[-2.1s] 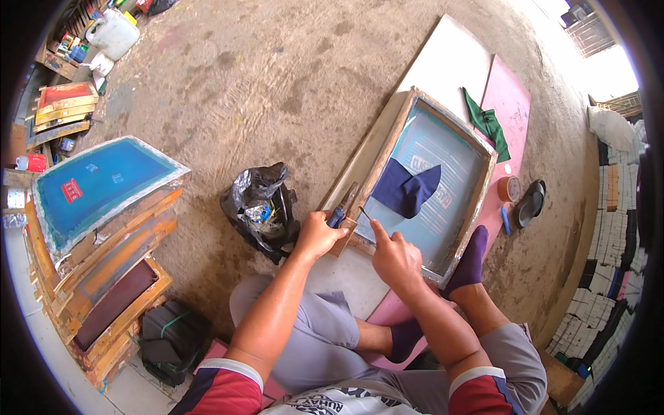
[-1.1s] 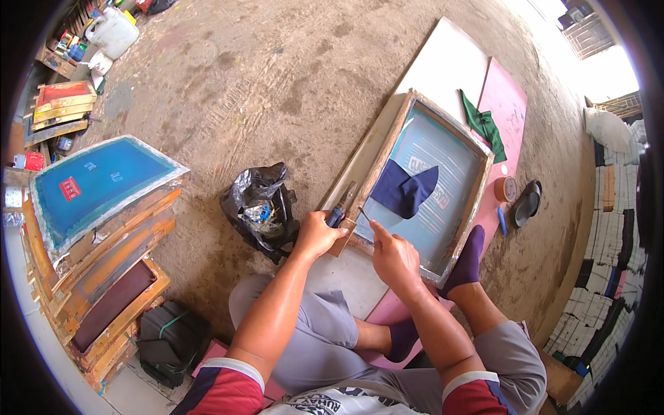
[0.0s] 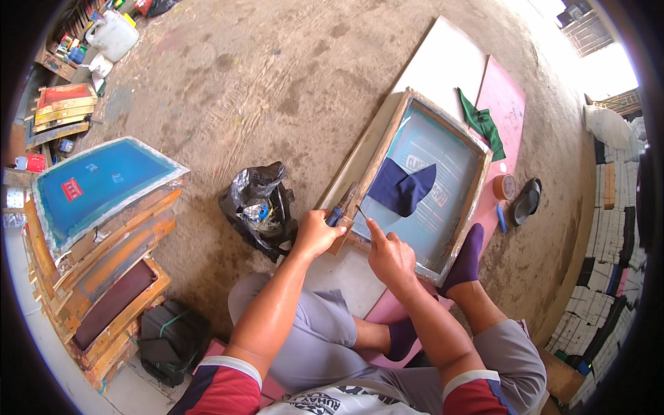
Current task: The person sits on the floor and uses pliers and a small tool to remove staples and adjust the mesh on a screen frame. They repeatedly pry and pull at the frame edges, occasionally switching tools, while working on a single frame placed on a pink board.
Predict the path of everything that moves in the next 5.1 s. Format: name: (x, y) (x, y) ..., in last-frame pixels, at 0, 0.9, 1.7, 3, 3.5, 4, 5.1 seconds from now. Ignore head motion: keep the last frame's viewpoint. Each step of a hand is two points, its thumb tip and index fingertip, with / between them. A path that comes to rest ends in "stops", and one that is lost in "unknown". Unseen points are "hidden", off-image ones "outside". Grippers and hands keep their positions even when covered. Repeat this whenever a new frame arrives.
small screwdriver: (367, 220) (369, 222) (370, 222) (374, 214) (374, 213) (374, 214) (377, 203)
right hand: (375, 239)/(371, 224) (376, 238)/(371, 222) (375, 231)/(373, 216) (380, 228)/(378, 213) (381, 226)/(375, 212) (380, 221)/(376, 212) (386, 218)/(381, 204)

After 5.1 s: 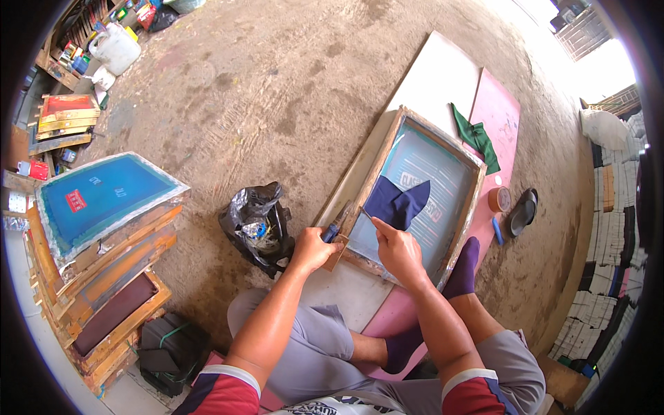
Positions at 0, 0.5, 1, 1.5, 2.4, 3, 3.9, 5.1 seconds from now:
small screwdriver: (372, 220) (371, 220) (361, 213) (372, 219) (370, 218) (371, 220) (377, 214) (375, 209)
right hand: (382, 235)/(377, 221) (377, 236)/(373, 221) (372, 227)/(366, 212) (380, 236)/(375, 220) (376, 232)/(375, 217) (378, 226)/(372, 216) (383, 228)/(379, 213) (384, 222)/(378, 209)

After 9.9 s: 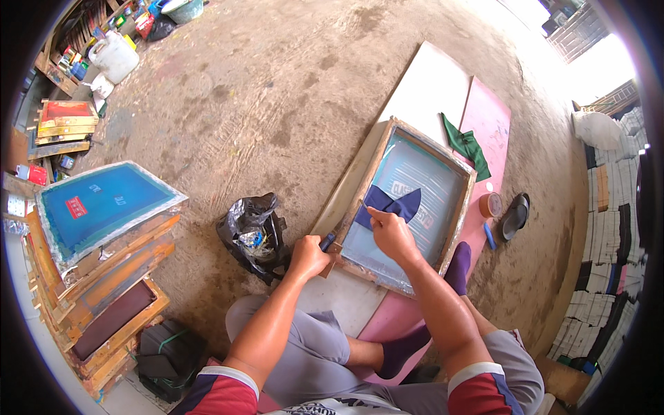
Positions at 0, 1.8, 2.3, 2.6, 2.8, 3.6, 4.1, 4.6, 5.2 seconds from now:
small screwdriver: (369, 210) (382, 267) (365, 291) (366, 270) (359, 259) (354, 263) stops
wooden screen frame with pale blue mesh: (403, 209) (408, 221) (393, 247) stops
right hand: (375, 221)/(370, 211) (376, 275)/(385, 272) (361, 297)/(370, 294) (363, 278)/(367, 262) (362, 274)/(361, 257) (360, 279)/(358, 265) stops

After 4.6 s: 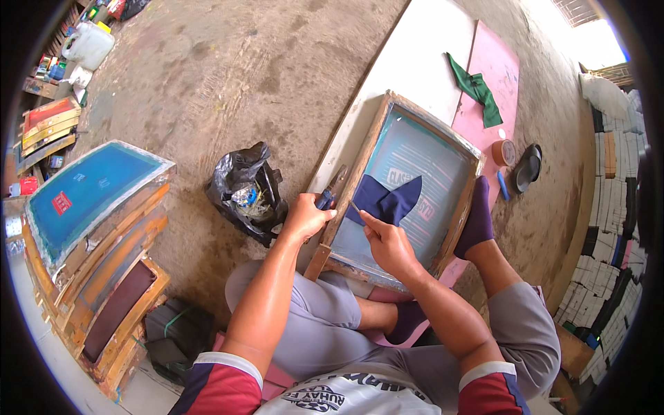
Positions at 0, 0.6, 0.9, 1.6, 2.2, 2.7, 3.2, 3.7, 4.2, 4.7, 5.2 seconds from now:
small screwdriver: (361, 214) (362, 216) (362, 214) (363, 212) (369, 221) (368, 202) (365, 202) (367, 201) (364, 199) (371, 196) (367, 193)
right hand: (369, 230)/(364, 214) (368, 231)/(363, 213) (369, 228)/(364, 210) (373, 222)/(364, 209) (373, 224)/(364, 218) (376, 217)/(370, 201) (371, 216)/(367, 198) (373, 210)/(368, 196) (373, 207)/(367, 192) (380, 211)/(376, 195) (376, 214)/(373, 198)

